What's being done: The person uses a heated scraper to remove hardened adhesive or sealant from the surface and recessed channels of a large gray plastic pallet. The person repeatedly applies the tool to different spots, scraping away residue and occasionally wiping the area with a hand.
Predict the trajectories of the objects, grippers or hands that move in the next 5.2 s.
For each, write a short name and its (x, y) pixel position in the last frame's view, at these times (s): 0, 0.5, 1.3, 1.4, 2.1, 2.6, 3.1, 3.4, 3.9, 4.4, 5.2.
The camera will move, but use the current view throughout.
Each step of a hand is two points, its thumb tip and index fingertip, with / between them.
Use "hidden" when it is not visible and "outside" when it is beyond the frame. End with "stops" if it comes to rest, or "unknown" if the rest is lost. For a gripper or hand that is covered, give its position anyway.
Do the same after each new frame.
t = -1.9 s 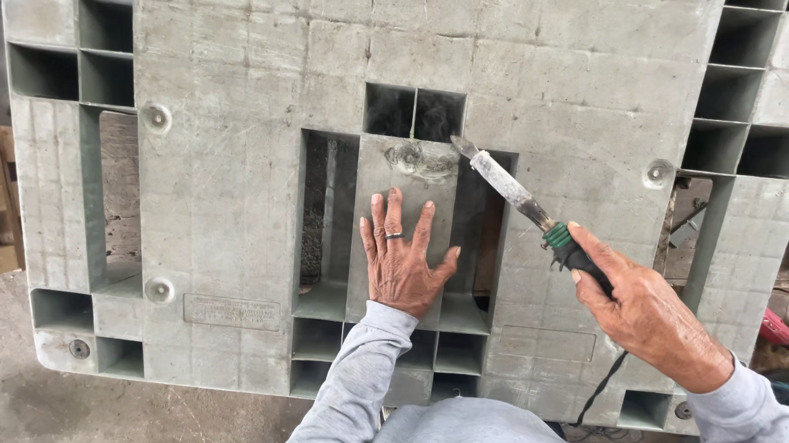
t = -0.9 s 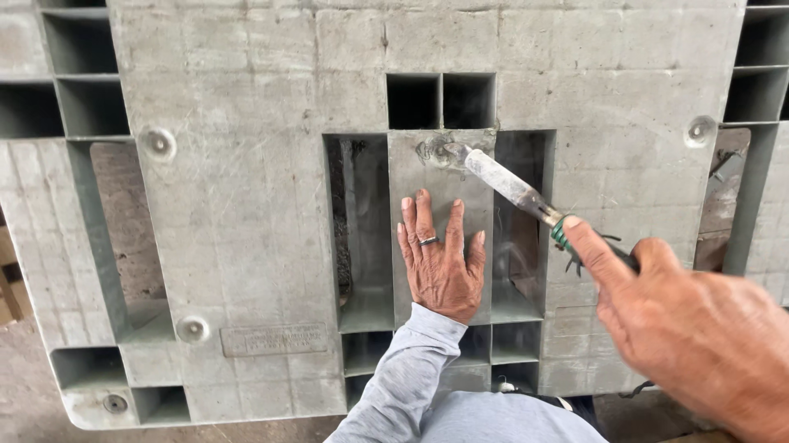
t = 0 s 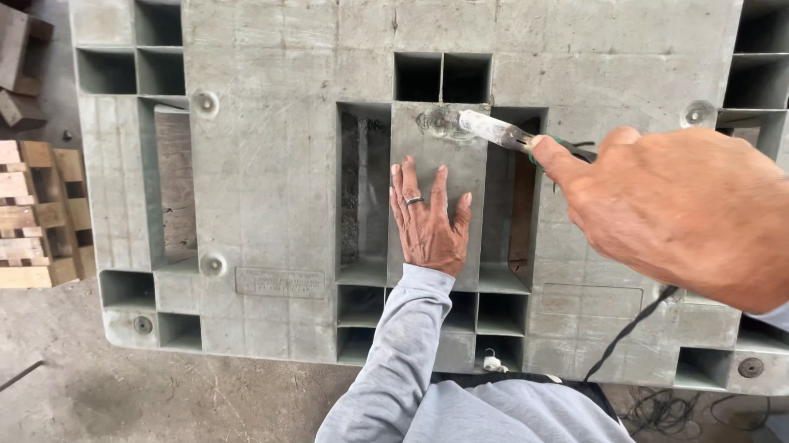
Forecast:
heated scraper with green and black handle: (533, 146) (573, 186) (586, 181) (590, 179) (590, 184) (563, 233) (568, 200) (580, 189) (592, 176) (608, 160) (610, 168)
left hand: (467, 197)/(441, 167) (467, 191)/(439, 162) (487, 205)/(441, 162) (485, 204)/(441, 161) (479, 201)/(437, 164) stops
right hand: (592, 203)/(553, 142) (607, 230)/(589, 182) (635, 230)/(608, 184) (636, 229)/(612, 183) (622, 231)/(610, 189) (600, 262)/(558, 253) (610, 208)/(556, 221) (625, 194)/(571, 213) (646, 175)/(590, 200) (670, 150)/(614, 180) (676, 160)/(625, 190)

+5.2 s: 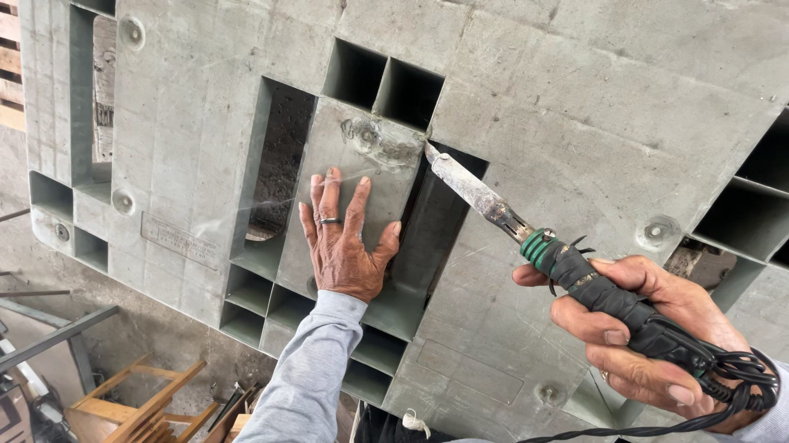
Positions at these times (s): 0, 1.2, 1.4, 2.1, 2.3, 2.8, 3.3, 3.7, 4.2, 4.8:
heated scraper with green and black handle: (539, 247) (506, 289) (476, 329) (416, 276) (402, 273) (397, 266) (453, 297) (427, 268) (407, 274) (405, 248)
left hand: (397, 224)/(366, 180) (394, 222)/(361, 176) (392, 220)/(360, 175) (382, 227)/(354, 179) (380, 228)/(354, 179) (372, 236)/(357, 185) (371, 237)/(363, 190) (367, 236)/(362, 190) (342, 196)/(347, 175) (362, 237)/(372, 221)
right hand: (608, 270)/(545, 278) (517, 332)/(506, 282) (500, 369)/(472, 328) (455, 302)/(391, 301) (439, 302)/(377, 305) (430, 298)/(371, 296) (420, 331)/(468, 289) (407, 309)/(450, 265) (378, 305)/(425, 277) (383, 276)/(421, 251)

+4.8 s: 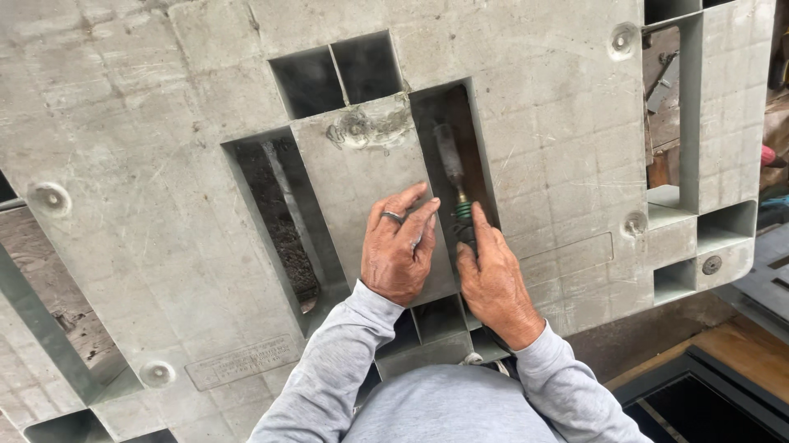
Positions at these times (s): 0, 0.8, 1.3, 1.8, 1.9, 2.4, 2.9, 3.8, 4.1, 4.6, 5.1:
heated scraper with green and black handle: (464, 212) (457, 196) (450, 193) (432, 183) (438, 180) (451, 194) (468, 205) (459, 201) (463, 205) (465, 205) (465, 199)
left hand: (431, 224)/(435, 201) (461, 35)/(434, 16) unknown
right hand: (464, 247)/(478, 203) (459, 225)/(457, 192) (449, 224)/(456, 189) (430, 204)/(426, 205) (434, 199)/(429, 198) (446, 220)/(439, 205) (467, 235)/(476, 196) (544, 100)/(548, 47) (518, 93)/(513, 49) (517, 92)/(508, 56) (504, 108)/(497, 57)

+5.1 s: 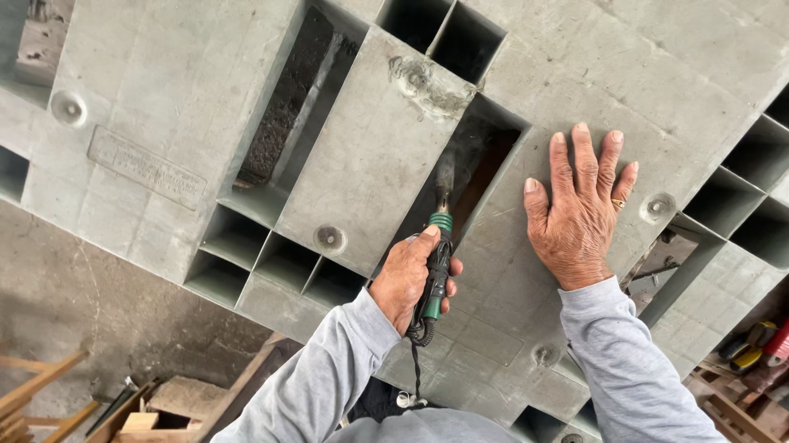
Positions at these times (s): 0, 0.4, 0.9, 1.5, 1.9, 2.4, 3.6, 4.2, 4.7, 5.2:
heated scraper with green and black handle: (440, 223) (435, 233) (429, 212) (422, 216) (423, 213) (429, 193) (439, 212) stops
left hand: (431, 225)/(440, 249) (428, 241)/(437, 261) (463, 254)/(416, 244) (438, 242)/(403, 243) (438, 239)/(408, 245) (441, 227)/(427, 234) (443, 240)/(413, 231) (433, 244)/(411, 203) (426, 249)/(410, 202) (440, 250)/(408, 208)
right hand: (529, 180)/(556, 140) (529, 179)/(557, 140) (527, 174)/(553, 135) (531, 167)/(552, 130) (533, 166)/(554, 129) (532, 166)/(552, 128) (544, 168)/(560, 134) stops

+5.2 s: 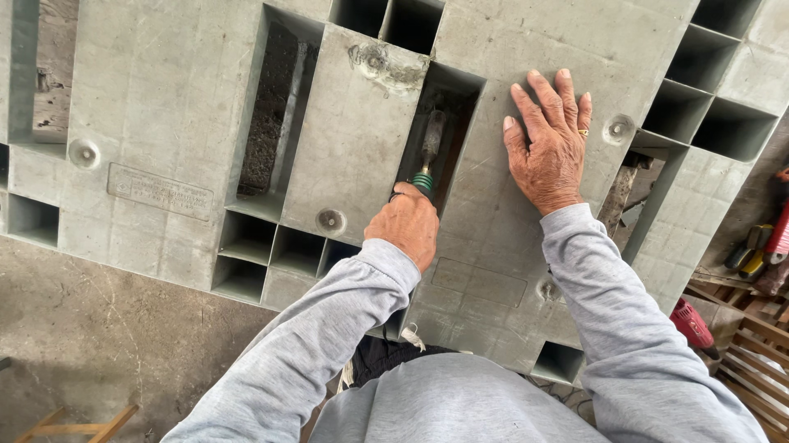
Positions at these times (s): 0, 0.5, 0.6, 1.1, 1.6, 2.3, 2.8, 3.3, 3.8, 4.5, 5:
left hand: (429, 218)/(394, 186) (437, 208)/(410, 208) (433, 211)/(400, 194) (412, 230)/(394, 182) (417, 217)/(391, 176) (424, 196)/(410, 207) (427, 189)/(416, 208) (425, 196)/(404, 199) (423, 205)/(400, 192) (423, 204)/(403, 192) (419, 223)/(400, 179)

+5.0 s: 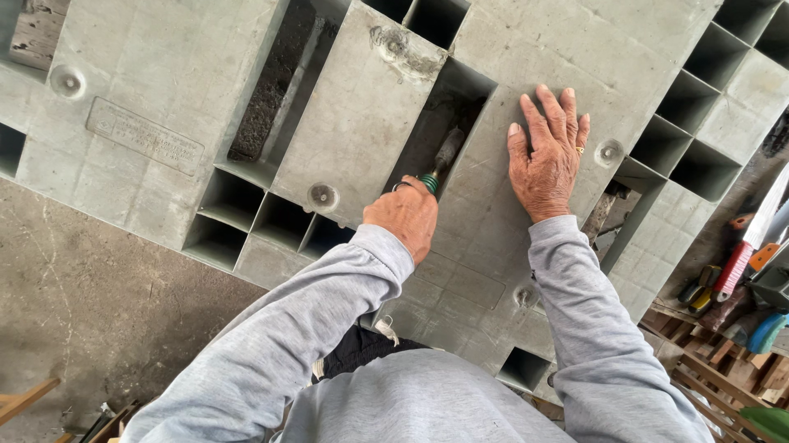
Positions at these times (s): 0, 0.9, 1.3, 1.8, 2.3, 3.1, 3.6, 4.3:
heated scraper with green and black handle: (429, 183) (414, 162) (409, 174) (429, 226) (557, 339) (595, 335) (620, 276) (607, 268)
left hand: (417, 221)/(405, 175) (421, 189)/(408, 201) (421, 192)/(397, 207) (439, 253)/(416, 237) (561, 388)/(547, 326) (673, 163)/(692, 156) (673, 158)/(687, 145) (671, 165)/(671, 157)
right hand: (514, 129)/(522, 100) (509, 131)/(518, 104) (514, 137)/(525, 108) (562, 176)/(557, 158) (529, 347)/(531, 320) (588, 352)/(590, 341) (622, 288)/(602, 276) (612, 279)/(588, 269)

